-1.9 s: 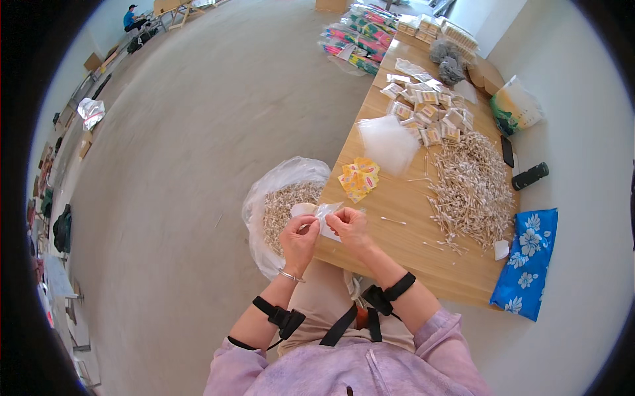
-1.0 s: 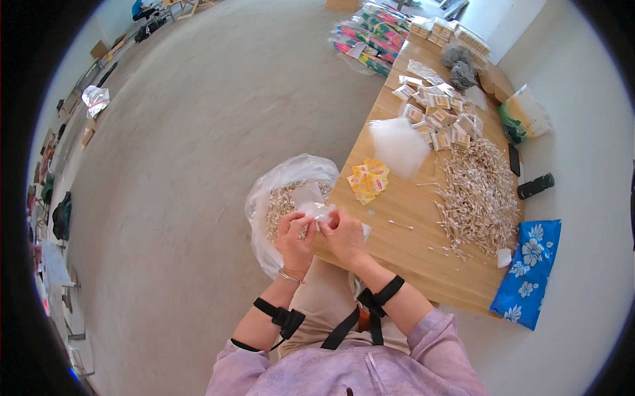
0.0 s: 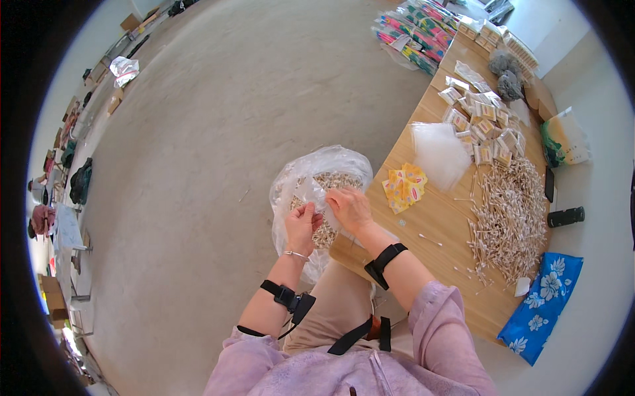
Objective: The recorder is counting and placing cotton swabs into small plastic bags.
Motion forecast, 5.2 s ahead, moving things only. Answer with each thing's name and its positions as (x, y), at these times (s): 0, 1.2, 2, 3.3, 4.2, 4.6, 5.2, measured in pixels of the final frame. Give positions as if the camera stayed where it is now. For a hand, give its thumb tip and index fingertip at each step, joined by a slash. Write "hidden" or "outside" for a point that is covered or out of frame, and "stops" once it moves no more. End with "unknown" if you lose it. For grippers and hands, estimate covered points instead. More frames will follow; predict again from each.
small clear plastic bag: (310, 193) (322, 207) (331, 210) (346, 218) stops
left hand: (311, 202)/(312, 206) (335, 221)/(336, 226) (336, 217)/(332, 228) (419, 256)/(430, 242) (420, 255)/(433, 245) (419, 246)/(429, 237) (417, 222)/(415, 205)
right hand: (330, 199)/(332, 201) (351, 203)/(352, 202) (347, 202)/(349, 193) (473, 240)/(488, 231) (485, 242)/(494, 231) (436, 253)/(439, 246) (463, 257)/(467, 254)

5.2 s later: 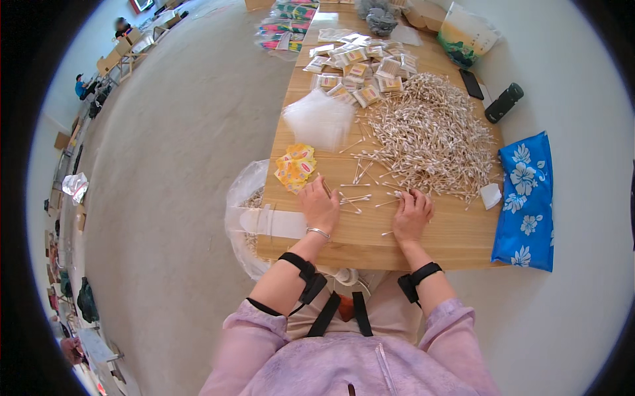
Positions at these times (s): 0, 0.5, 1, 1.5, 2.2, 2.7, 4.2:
bunch of cotton swabs: (351, 201) (358, 202) (354, 203) (354, 209) (342, 219) (346, 217) (336, 219)
left hand: (333, 191)/(323, 178) (357, 212)/(354, 196) (351, 211)/(352, 206) (351, 217)/(351, 209) (346, 184)/(344, 173) (339, 225)/(338, 203) (315, 207)/(317, 194)
right hand: (401, 199)/(403, 195) (401, 199)/(403, 194) (364, 180)/(372, 174) (359, 202)/(360, 200) (358, 213)/(355, 209) (359, 215)/(367, 192) (352, 214)/(353, 195)

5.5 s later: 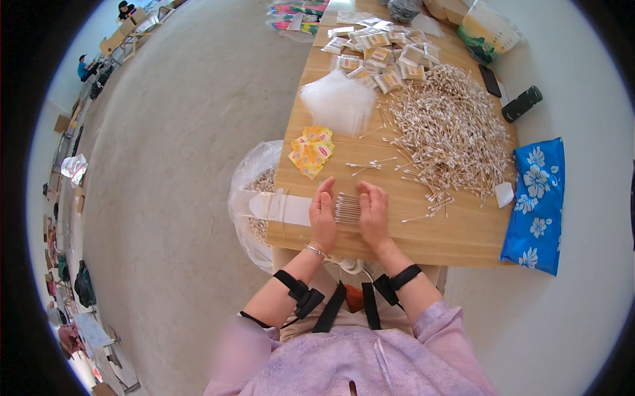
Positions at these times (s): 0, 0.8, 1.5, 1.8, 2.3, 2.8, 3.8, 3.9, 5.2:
left hand: (323, 191)/(331, 179) (323, 192)/(336, 179) (324, 191)/(336, 178) (322, 191)/(336, 179) (336, 199)/(338, 185) (349, 249)/(345, 220) (356, 244)/(343, 211) (356, 243)/(343, 211) (340, 228)/(341, 197)
right hand: (366, 194)/(362, 183) (347, 220)/(363, 190) (365, 199)/(376, 180) (357, 206)/(372, 183) (335, 236)/(356, 197) stops

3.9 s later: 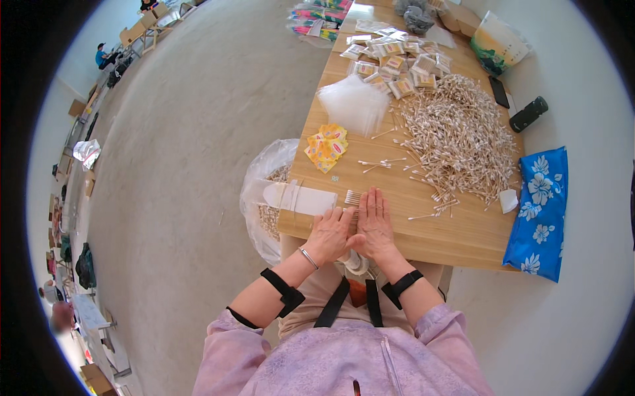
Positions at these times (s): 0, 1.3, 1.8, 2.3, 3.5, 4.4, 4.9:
bunch of cotton swabs: (354, 205) (355, 212) (354, 211) (343, 209) (311, 202) (293, 199) (279, 196)
left hand: (363, 237)/(353, 206) (348, 223)/(352, 193) (350, 212)/(349, 193) (330, 191)/(336, 180) (291, 204)/(296, 176) (283, 212)/(289, 184) (268, 190)/(267, 181)
right hand: (351, 229)/(366, 194) (346, 230)/(367, 193) (343, 238)/(365, 201) (333, 228)/(352, 199) (307, 219)/(327, 190) (284, 220)/(303, 191) (272, 217)/(293, 184)

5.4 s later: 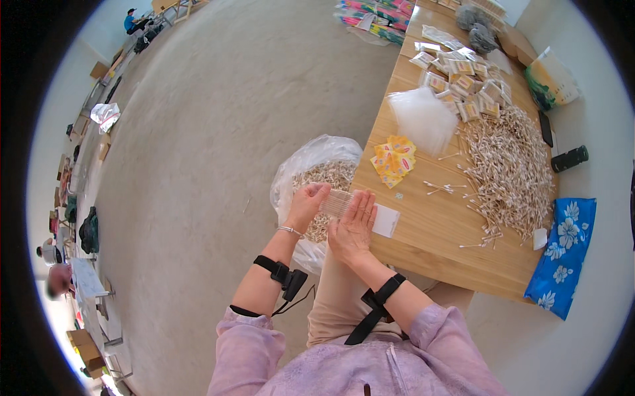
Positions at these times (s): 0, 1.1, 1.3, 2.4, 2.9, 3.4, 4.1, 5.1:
yellow label card: hidden (405, 165) (407, 170) (354, 204) (351, 203) (344, 202) stops
right hand: (333, 223)/(361, 193) (400, 169)/(412, 160) (407, 168)/(413, 168) (357, 201)/(361, 204) (352, 198)/(355, 203) (350, 214)/(359, 203) (347, 207)/(355, 210) (347, 203)/(352, 210)

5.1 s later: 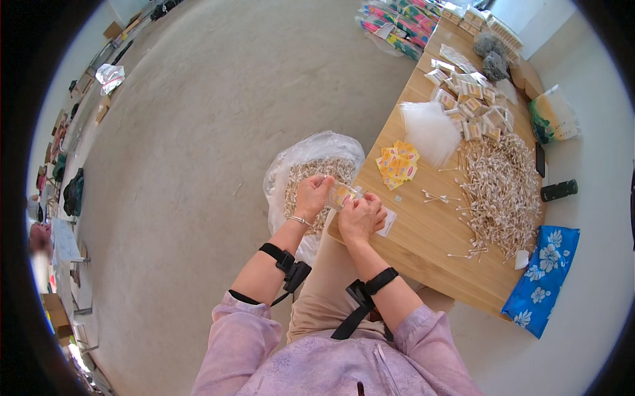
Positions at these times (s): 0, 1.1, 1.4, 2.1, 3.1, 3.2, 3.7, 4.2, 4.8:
small bunch of cotton swabs: (438, 198) (438, 198) (438, 198) (438, 198) (438, 198) (438, 198) (433, 200) (434, 224) (436, 229)
left hand: (331, 178)/(333, 183) (328, 182)/(332, 179) (328, 188)/(333, 177) (329, 188)/(332, 177) (320, 181)/(326, 177) (320, 184)/(327, 179) (325, 179)/(323, 161) (426, 221)/(429, 216) (424, 227)/(426, 224)
right hand: (347, 199)/(350, 206) (350, 197)/(354, 204) (349, 198)/(355, 203) (345, 203)/(363, 194) (322, 228)/(359, 202) (318, 228)/(355, 202) (424, 205)/(435, 189) (433, 233)/(434, 223) (456, 258)/(464, 248)

